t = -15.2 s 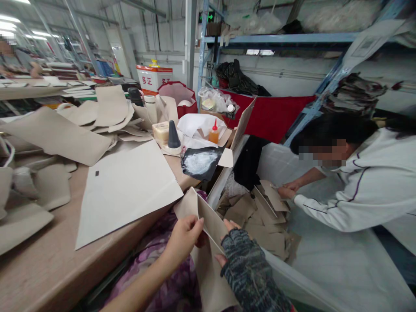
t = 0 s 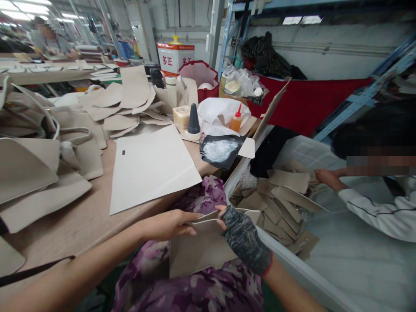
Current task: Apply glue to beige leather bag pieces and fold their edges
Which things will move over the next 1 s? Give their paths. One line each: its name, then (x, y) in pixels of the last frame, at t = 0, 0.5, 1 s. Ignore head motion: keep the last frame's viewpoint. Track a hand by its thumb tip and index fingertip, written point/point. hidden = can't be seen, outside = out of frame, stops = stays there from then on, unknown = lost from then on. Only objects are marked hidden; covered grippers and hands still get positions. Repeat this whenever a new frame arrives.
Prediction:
left hand: (199, 235)/(209, 224) (197, 226)/(209, 224) (207, 221)/(204, 228)

